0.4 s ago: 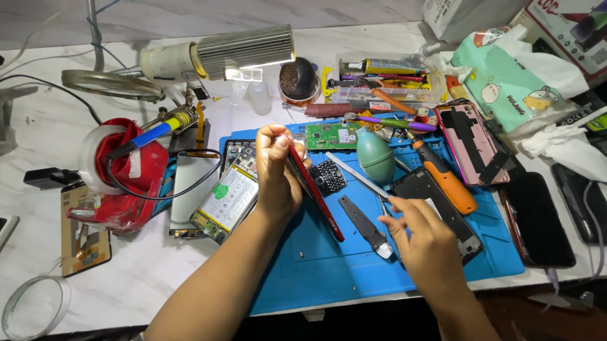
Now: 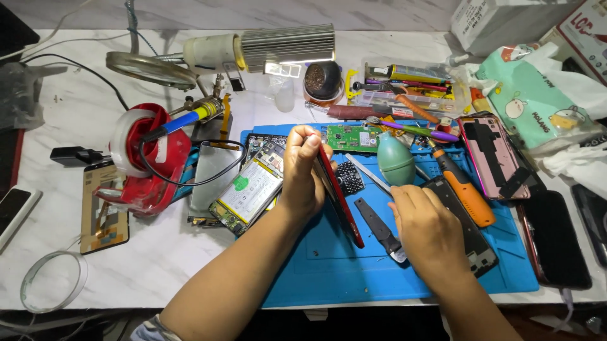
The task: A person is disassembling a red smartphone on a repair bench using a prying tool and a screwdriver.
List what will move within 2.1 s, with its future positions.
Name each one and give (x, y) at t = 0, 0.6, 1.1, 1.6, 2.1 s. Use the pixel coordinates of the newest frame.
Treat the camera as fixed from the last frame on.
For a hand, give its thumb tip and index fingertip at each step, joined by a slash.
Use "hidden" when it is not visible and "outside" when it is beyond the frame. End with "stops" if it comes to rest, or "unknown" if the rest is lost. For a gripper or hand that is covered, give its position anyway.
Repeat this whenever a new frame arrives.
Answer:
red smartphone: (339, 195) (345, 196) (379, 183) (385, 191) (371, 195)
left hand: (316, 139)/(314, 140) (305, 136)/(309, 143) (318, 175)/(305, 140) (53, 54)/(62, 54) (176, 90)/(179, 94)
right hand: (394, 209)/(393, 193) (383, 224)/(376, 194) (386, 206)/(394, 189) (392, 210)/(390, 189) (395, 230)/(384, 197)

